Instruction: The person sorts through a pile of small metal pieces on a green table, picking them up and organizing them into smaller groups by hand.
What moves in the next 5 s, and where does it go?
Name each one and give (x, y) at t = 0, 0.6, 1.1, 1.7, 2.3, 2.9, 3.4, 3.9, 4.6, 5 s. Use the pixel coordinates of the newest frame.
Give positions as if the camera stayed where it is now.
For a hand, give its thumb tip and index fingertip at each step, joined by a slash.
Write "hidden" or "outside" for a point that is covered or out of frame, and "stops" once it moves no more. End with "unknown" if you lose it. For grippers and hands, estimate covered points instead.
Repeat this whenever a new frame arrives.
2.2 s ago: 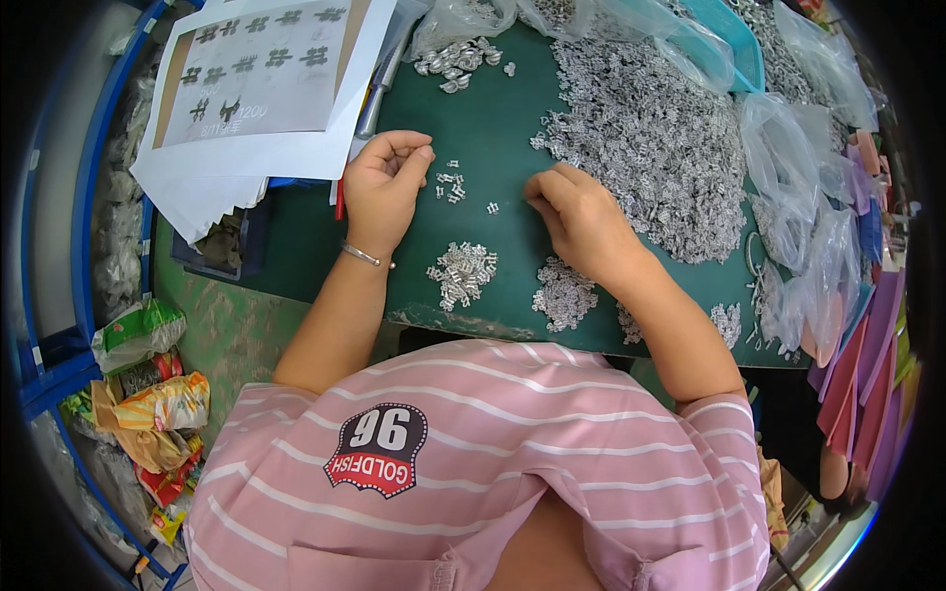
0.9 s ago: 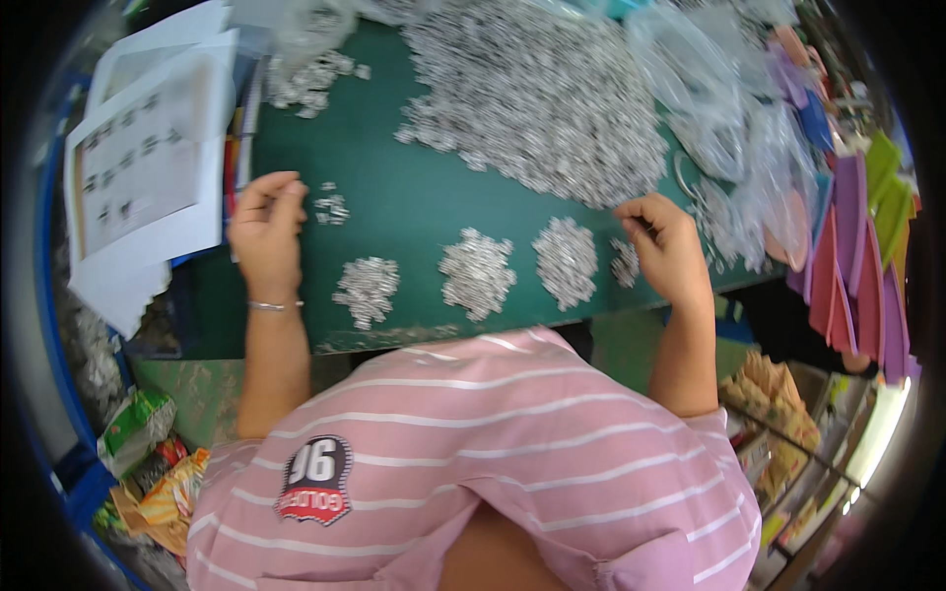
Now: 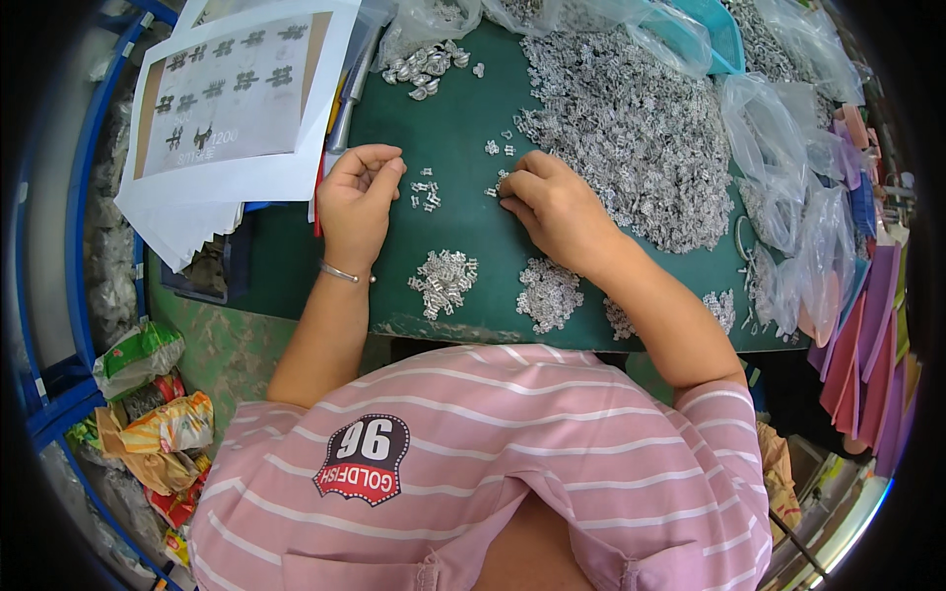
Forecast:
right hand: (517, 204)/(510, 187) (498, 190)/(494, 185) (472, 193)/(446, 183) (526, 160)/(525, 153) (594, 189)/(592, 175) (667, 270)/(656, 255) (588, 197)/(576, 188) (585, 208)/(581, 200) (526, 230)/(518, 222) (567, 201)/(559, 191)

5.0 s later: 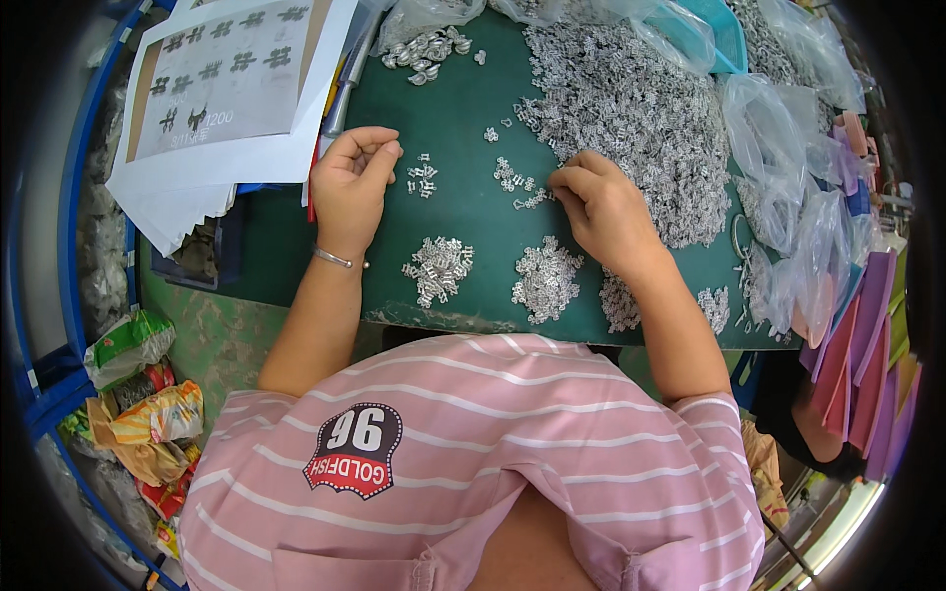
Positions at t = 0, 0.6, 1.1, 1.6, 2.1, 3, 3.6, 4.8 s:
right hand: (566, 191)/(559, 181) (565, 201)/(570, 181) (606, 236)/(604, 227) (628, 249)/(623, 239) (584, 208)/(587, 200) (531, 227)/(516, 210) (450, 185)/(447, 178) (561, 233)/(558, 224)

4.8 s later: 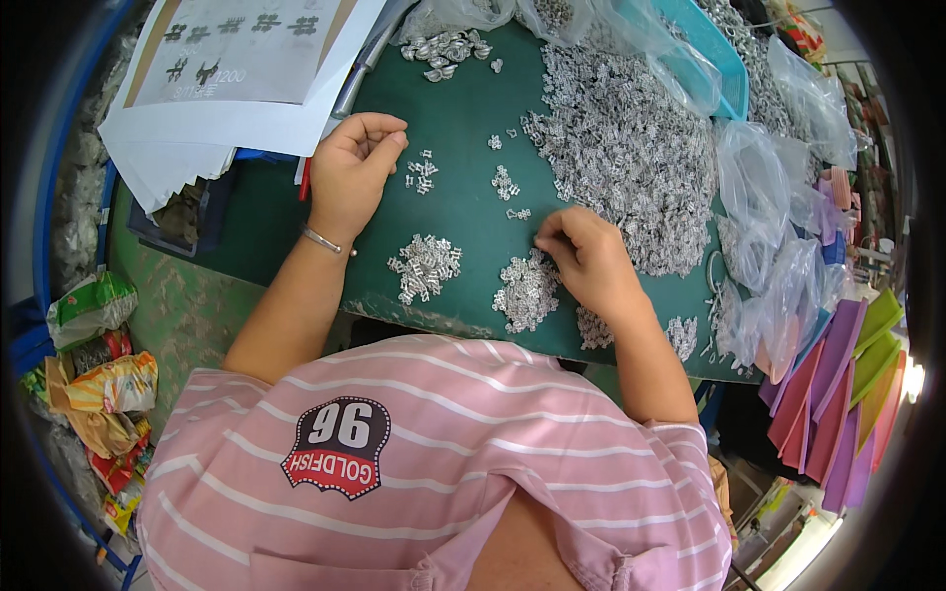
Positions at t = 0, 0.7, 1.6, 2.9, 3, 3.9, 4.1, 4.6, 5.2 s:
right hand: (548, 247)/(546, 238) (608, 263)/(605, 255) (551, 196)/(535, 177) (610, 268)/(612, 254) (611, 278)/(612, 265) (511, 207)/(520, 200) (530, 195)/(531, 189) (525, 203)/(524, 193) (541, 216)/(539, 204)

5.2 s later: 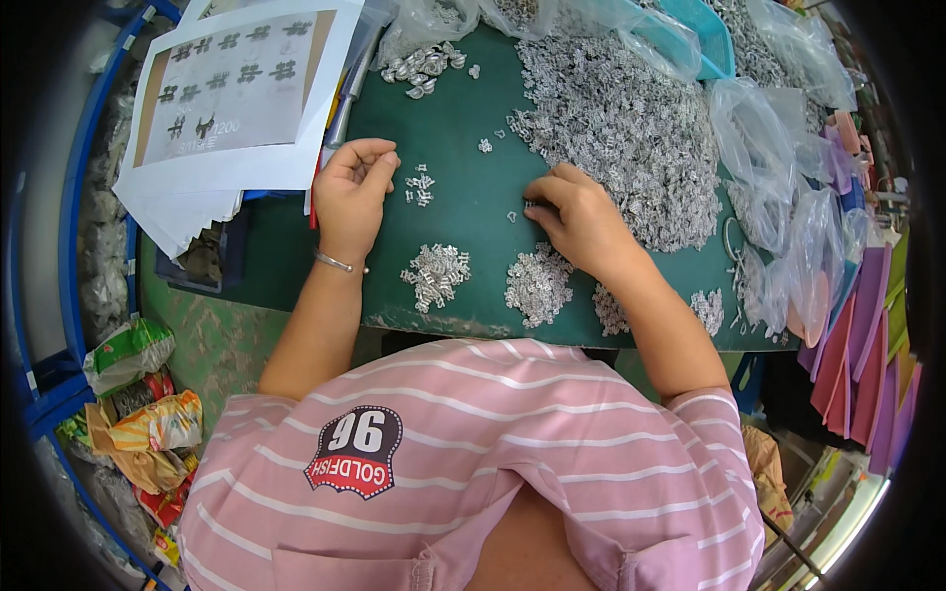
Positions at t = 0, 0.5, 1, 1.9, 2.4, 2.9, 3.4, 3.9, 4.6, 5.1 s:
small silver metal loop: (511, 216) (511, 216) (511, 216) (511, 216) (511, 216) (511, 216) (511, 216) (515, 210) (519, 201) (515, 196)
small silver metal piece: (485, 145) (481, 148) (501, 174) stops
right hand: (541, 209)/(537, 199) (493, 153)/(487, 143) (560, 169)/(547, 159) (721, 305)/(725, 300) (541, 201)/(531, 191) (552, 196)/(544, 188) (688, 294)/(689, 288) (524, 217)/(517, 209) (521, 207)/(515, 190) (535, 212)/(513, 187)

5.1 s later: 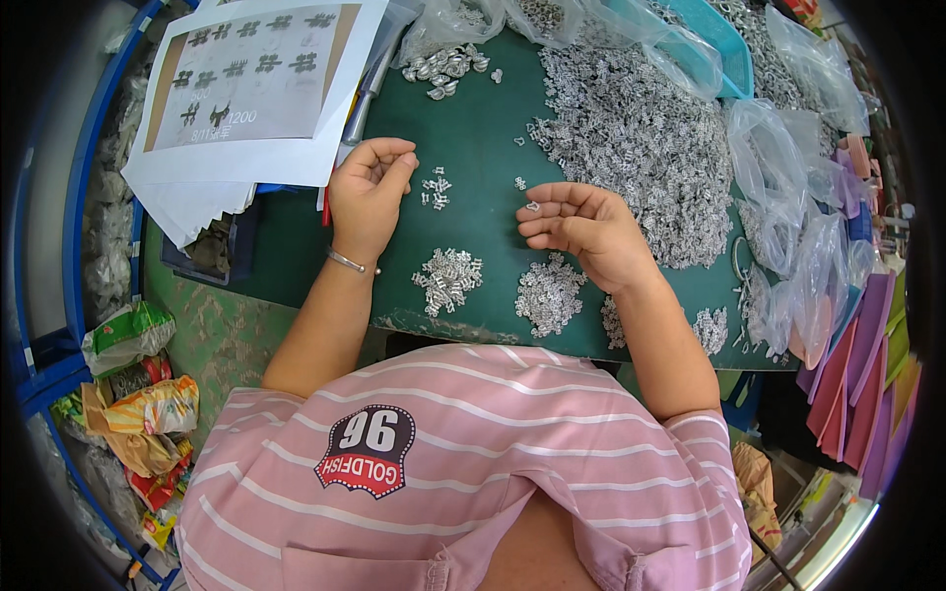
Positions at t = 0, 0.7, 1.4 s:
small silver metal loop: (532, 205) (528, 206) (515, 190)
right hand: (551, 222)/(530, 196) (538, 209)/(528, 194) (529, 187)/(533, 165)

